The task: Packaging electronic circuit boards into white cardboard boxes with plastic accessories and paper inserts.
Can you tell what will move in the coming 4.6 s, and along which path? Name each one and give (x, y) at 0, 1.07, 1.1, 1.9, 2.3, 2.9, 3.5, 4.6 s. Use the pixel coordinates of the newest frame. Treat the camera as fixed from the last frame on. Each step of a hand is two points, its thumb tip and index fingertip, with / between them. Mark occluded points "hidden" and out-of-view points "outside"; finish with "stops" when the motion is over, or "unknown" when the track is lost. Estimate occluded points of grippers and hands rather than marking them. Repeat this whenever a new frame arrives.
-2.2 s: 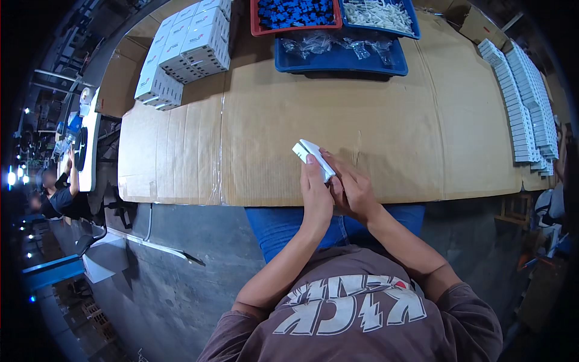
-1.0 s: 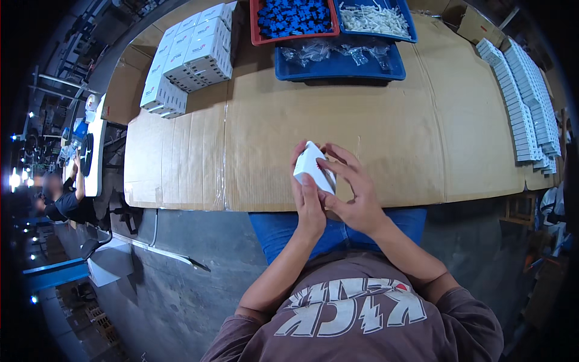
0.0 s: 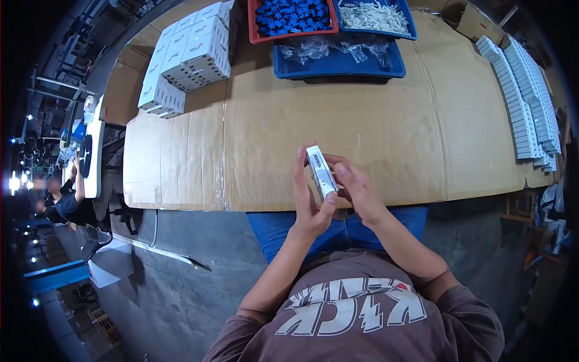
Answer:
white plastic socket box base: (319, 174) (317, 182) (316, 182) (324, 175) (336, 181) (320, 170) (313, 169) (320, 169)
white square plastic cover: (326, 171) (324, 178) (325, 178) (339, 173) (348, 180) (328, 166) stops
left hand: (331, 192)/(301, 150) (317, 196)/(311, 157) (317, 196)/(310, 158) (312, 164)/(339, 158) (324, 169)/(354, 168) (325, 169)/(323, 150) (309, 163)/(330, 163) (316, 167)/(305, 145)
right hand: (333, 169)/(321, 156) (327, 182)/(318, 162) (328, 182)/(319, 163) (334, 205)/(335, 158) (339, 210)/(343, 161) (351, 181)/(341, 149) (335, 187)/(330, 163) (330, 182)/(329, 159)

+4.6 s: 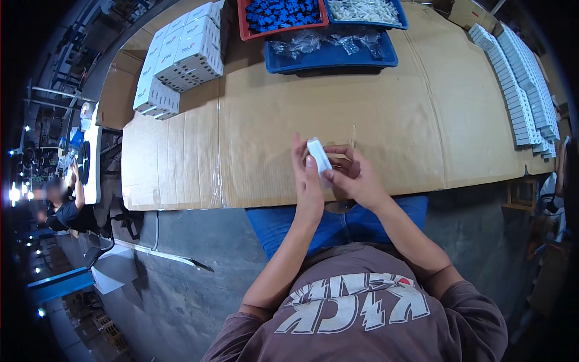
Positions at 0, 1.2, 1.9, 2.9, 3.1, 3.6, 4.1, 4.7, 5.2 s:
white plastic socket box base: (318, 160) (308, 174) (320, 177) (313, 170) (306, 159) (320, 176) (324, 157) (302, 160) (303, 165)
white square plastic cover: (323, 160) (319, 174) (326, 176) (322, 170) (317, 160) (334, 177) (337, 156) (313, 158) (312, 162)
left hand: (313, 158)/(301, 138) (305, 197)/(299, 141) (329, 198)/(310, 148) (319, 186)/(303, 145) (313, 183)/(296, 135) (306, 160)/(338, 153) (318, 167)/(325, 145) (295, 154)/(313, 146) (296, 160)/(318, 157)
right hand: (328, 173)/(326, 150) (331, 161)/(314, 160) (332, 159)/(320, 161) (325, 170)/(314, 157) (331, 175)/(323, 148) (329, 207)/(321, 153) (339, 189)/(332, 137) (328, 179)/(320, 153) (328, 176)/(321, 157)

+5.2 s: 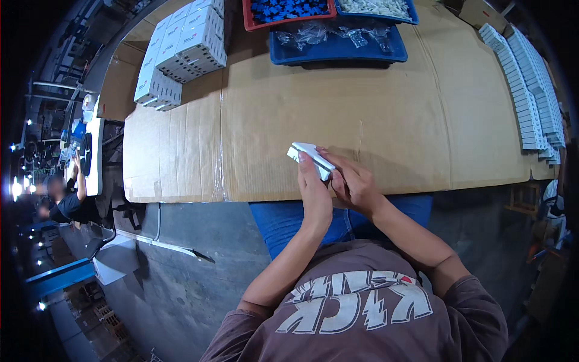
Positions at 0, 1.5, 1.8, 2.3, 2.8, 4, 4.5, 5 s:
white plastic socket box base: (306, 160) (338, 155) (328, 150) (330, 158) (325, 167) (345, 150) (313, 152) (311, 157)
white square plastic cover: (316, 157) (348, 151) (333, 145) (335, 154) (336, 166) (353, 148) (323, 150) (320, 154)
left hand: (299, 155)/(321, 152) (353, 170)/(326, 126) (343, 166)/(311, 123) (343, 169)/(319, 129) (323, 178)/(320, 139) (341, 161)/(321, 135) (314, 153)/(323, 143) (312, 157)/(322, 150)
right hand: (332, 172)/(325, 152) (358, 177)/(348, 149) (355, 162)/(334, 141) (333, 158)/(328, 143) (339, 166)/(326, 153) (369, 159)/(346, 132) (339, 174)/(332, 144) (336, 170)/(328, 149)

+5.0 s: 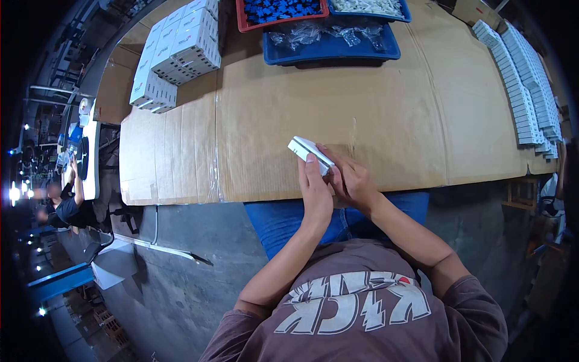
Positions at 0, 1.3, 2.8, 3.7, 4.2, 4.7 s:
white plastic socket box base: (306, 156) (312, 150) (301, 138) stops
white square plastic cover: (315, 152) (324, 151) (356, 130) stops
small clear plastic bag: hidden hidden hidden (376, 42) (376, 46) (364, 78)
left hand: (307, 155)/(318, 148) (306, 152)/(306, 124) (318, 170)/(315, 150) (314, 165)/(295, 145) (318, 170)/(296, 150) (310, 164)/(303, 151)
right hand: (331, 168)/(323, 147) (332, 173)/(330, 145) (355, 158)/(357, 142) (383, 48)/(389, 49) (381, 55)/(387, 54) (380, 86)/(373, 86)

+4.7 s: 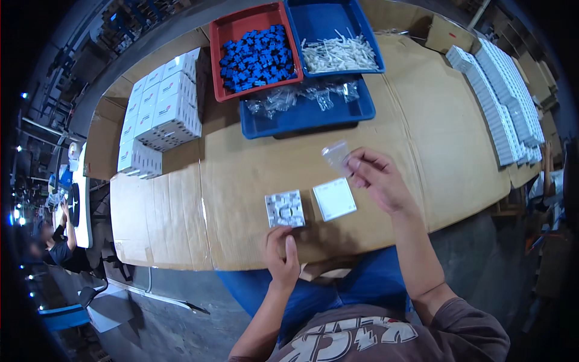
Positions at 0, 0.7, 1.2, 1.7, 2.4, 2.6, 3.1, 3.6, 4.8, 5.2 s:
small clear plastic bag: (337, 157) (328, 253) (323, 240) (316, 235) (323, 247) (325, 252) (324, 255) (326, 256) (335, 267) (336, 264)
left hand: (293, 239)/(286, 227) (315, 262)/(321, 251) (316, 246)/(318, 229) (310, 240)/(308, 227) (327, 247)/(315, 232) (335, 251)/(328, 233) (313, 239)/(331, 242) (314, 246)/(330, 251) (329, 260)/(345, 261) (330, 256)/(346, 255)
right hand: (353, 164)/(346, 164) (339, 267)/(331, 257) (330, 247)/(324, 248) (325, 242)/(319, 235) (331, 247)/(324, 247) (335, 245)/(329, 246) (337, 240)/(322, 246) (323, 257)/(321, 260) (327, 47)/(325, 47) (327, 50)/(329, 51)

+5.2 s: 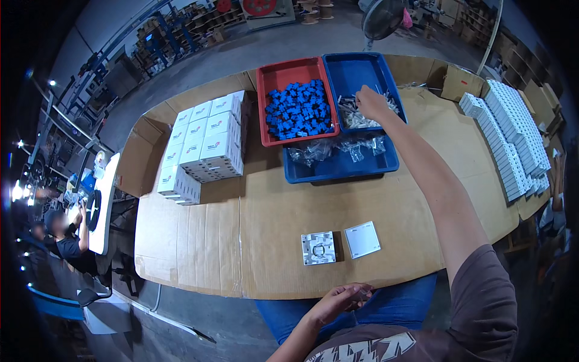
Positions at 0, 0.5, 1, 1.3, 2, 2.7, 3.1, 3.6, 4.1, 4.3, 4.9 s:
small clear plastic bag: (360, 296) (363, 294) (343, 274) (348, 274) (352, 281) (352, 280) (342, 292) (351, 294) (349, 291) (350, 292) (356, 288)
small white plastic stick: (356, 96) (374, 103) (376, 204) (358, 264) hidden hidden hidden hidden hidden hidden hidden
small white plastic piece: hidden hidden hidden hidden hidden hidden hidden hidden hidden (379, 113) (393, 140)
left hand: (357, 287)/(370, 289) (359, 286)/(370, 287) (330, 265)/(350, 266) (336, 265)/(353, 264) (342, 270)/(355, 266) (341, 269)/(355, 269) (334, 280)/(351, 283) (344, 284)/(362, 287) (338, 280)/(360, 284) (340, 281)/(361, 284) (349, 281)/(365, 281)
right hand: (360, 102)/(361, 104) (365, 108)/(365, 101) (376, 209)/(375, 199) (364, 262)/(363, 256) (354, 276)/(347, 273) (353, 278)/(344, 272) (373, 159)/(368, 159) (377, 118)/(371, 116) (376, 118)/(376, 115) (376, 116)/(377, 112) (400, 142)/(393, 139)

